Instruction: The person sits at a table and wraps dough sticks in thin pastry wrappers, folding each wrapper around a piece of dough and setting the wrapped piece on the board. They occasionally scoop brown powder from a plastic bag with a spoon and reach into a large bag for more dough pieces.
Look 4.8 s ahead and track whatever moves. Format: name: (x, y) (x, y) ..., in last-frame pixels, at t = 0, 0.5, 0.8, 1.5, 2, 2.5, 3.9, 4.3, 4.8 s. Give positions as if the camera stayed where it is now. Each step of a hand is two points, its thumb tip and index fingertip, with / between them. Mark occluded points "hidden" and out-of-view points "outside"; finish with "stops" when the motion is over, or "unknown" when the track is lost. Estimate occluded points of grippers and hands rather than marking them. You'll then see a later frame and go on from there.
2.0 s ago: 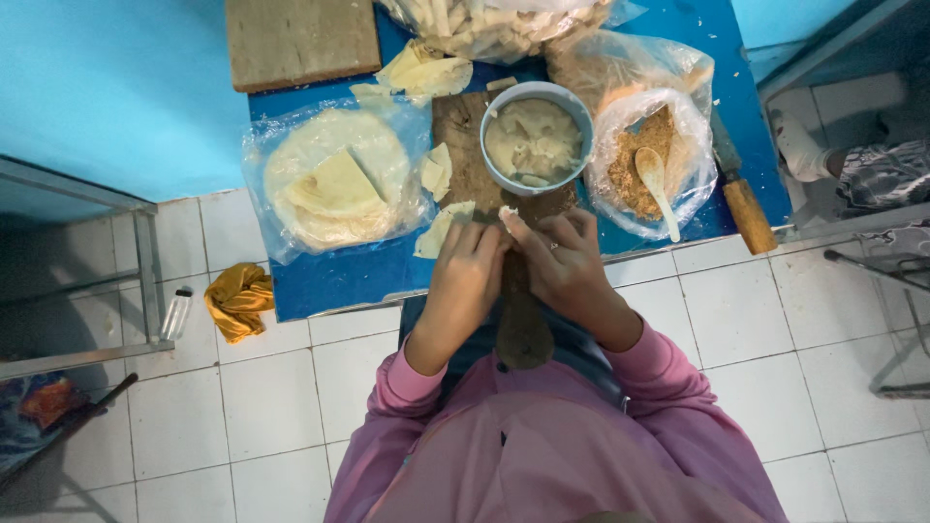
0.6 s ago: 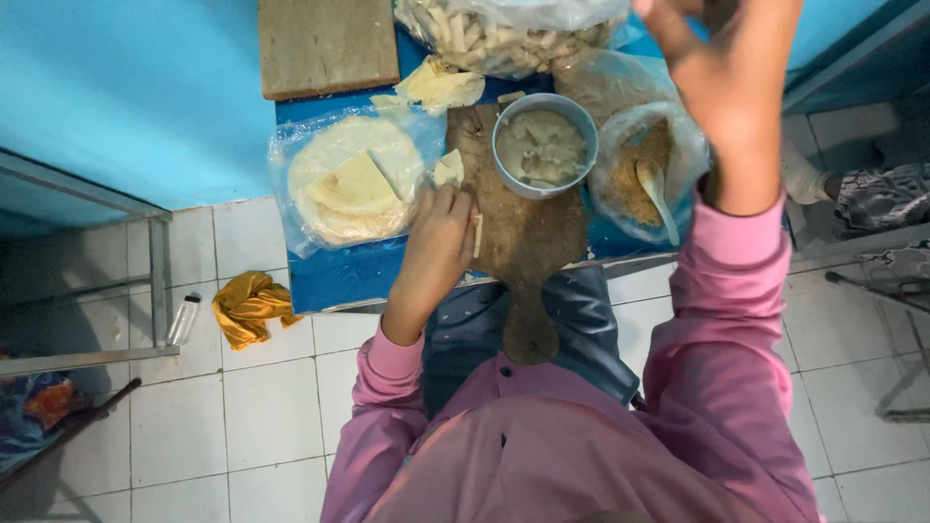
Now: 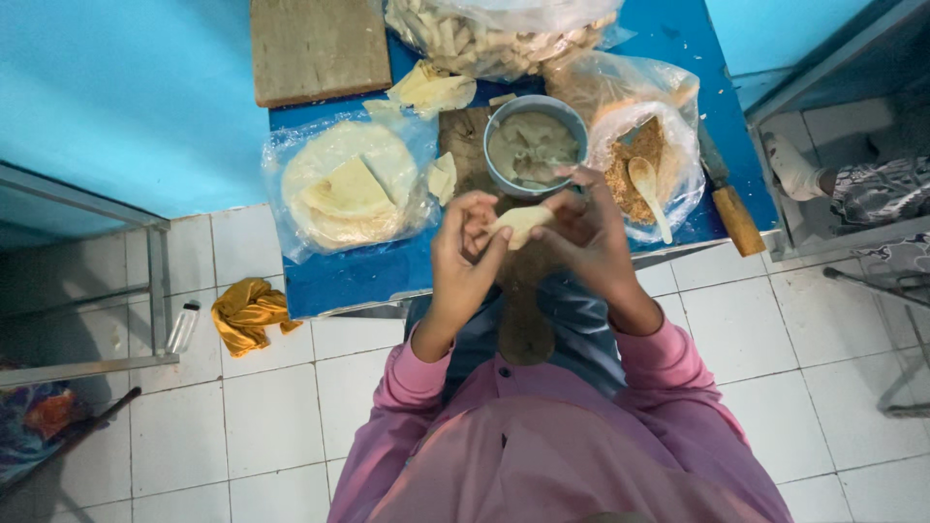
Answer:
white plastic spoon: (648, 192) (648, 192) (648, 192) (648, 192) (648, 192) (648, 192) (646, 182) (643, 193) (539, 251)
triangular pastry wrapper: (520, 225) (526, 253) stops
left hand: (508, 229)/(495, 200) (498, 261)/(495, 233) (498, 267)/(499, 238) (499, 266)/(499, 239) (497, 266)/(498, 239) (496, 265)/(495, 240) (492, 262)/(490, 238) stops
right hand: (533, 235)/(556, 169) (561, 224)/(566, 174) (566, 210)/(555, 172) (571, 207)/(572, 170) (529, 272)/(522, 230) (539, 269)/(535, 229) (688, 184)/(705, 164) (694, 195)/(714, 174) (589, 250)/(604, 233)

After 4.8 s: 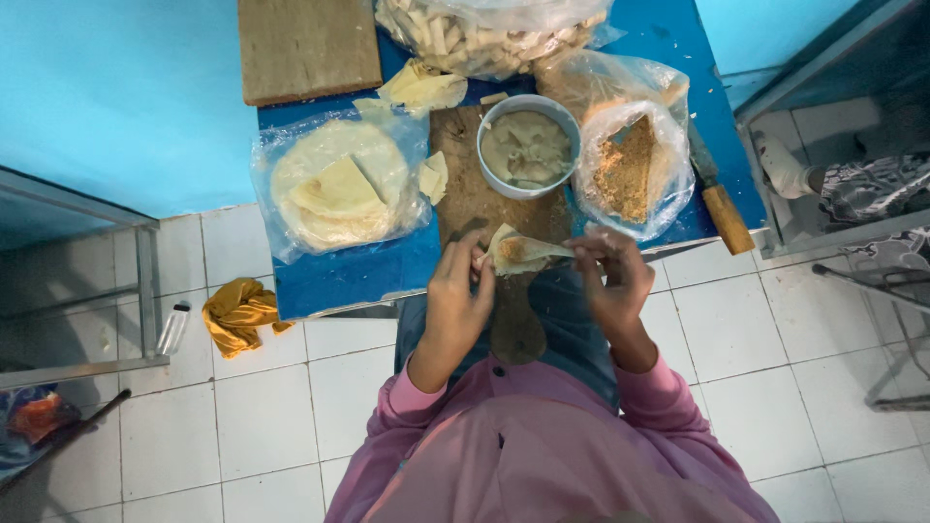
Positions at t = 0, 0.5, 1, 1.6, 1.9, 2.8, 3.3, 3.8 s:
white plastic spoon: (532, 250) (523, 257) (651, 181) (640, 184) (564, 228) (633, 177) stops
left hand: (487, 260)/(482, 234) (489, 258)/(483, 232) (490, 259)/(486, 231) (492, 259)/(487, 230) (490, 259)/(486, 230) (501, 255)/(498, 228) (501, 262)/(504, 248) (503, 265)/(507, 255)
right hand: (581, 249)/(596, 232) (572, 293)/(570, 289) (692, 192)/(716, 170) (690, 184)/(725, 162) (620, 221)/(647, 201) (626, 217)/(651, 200) (547, 255)/(561, 223) (545, 257)/(558, 217)

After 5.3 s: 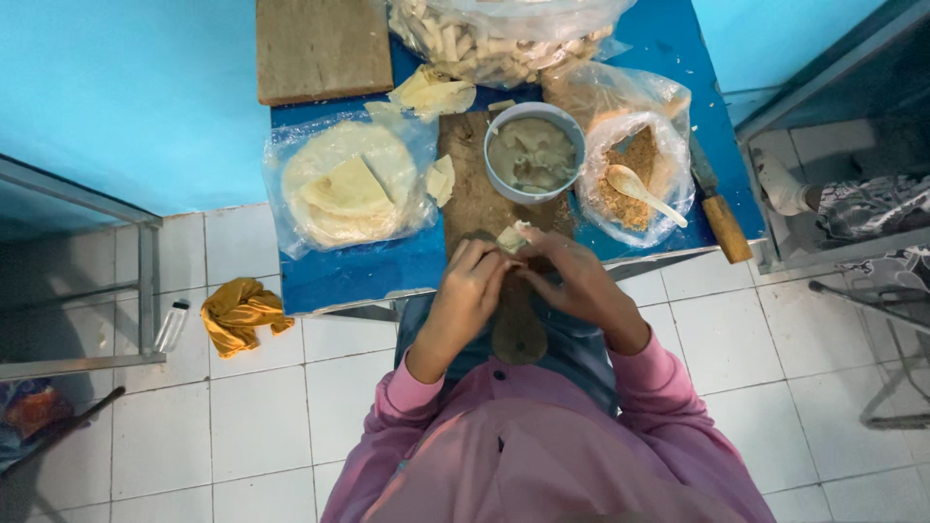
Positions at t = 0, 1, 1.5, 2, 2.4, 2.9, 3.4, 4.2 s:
triangular pastry wrapper: (347, 187) (347, 187) (347, 187) (347, 187) (347, 187) (347, 187) (356, 179) (286, 170)
left hand: (506, 266)/(506, 260) (503, 264)/(504, 254) (496, 259)/(502, 247) (500, 251)/(498, 245) (494, 237)/(496, 225) (396, 229)/(395, 211) (375, 206)/(370, 195) (245, 159)/(251, 161)
right hand: (522, 273)/(522, 228) (520, 262)/(510, 212) (523, 253)/(507, 208) (517, 255)/(504, 214) (527, 250)/(516, 212) (521, 261)/(494, 199) unknown

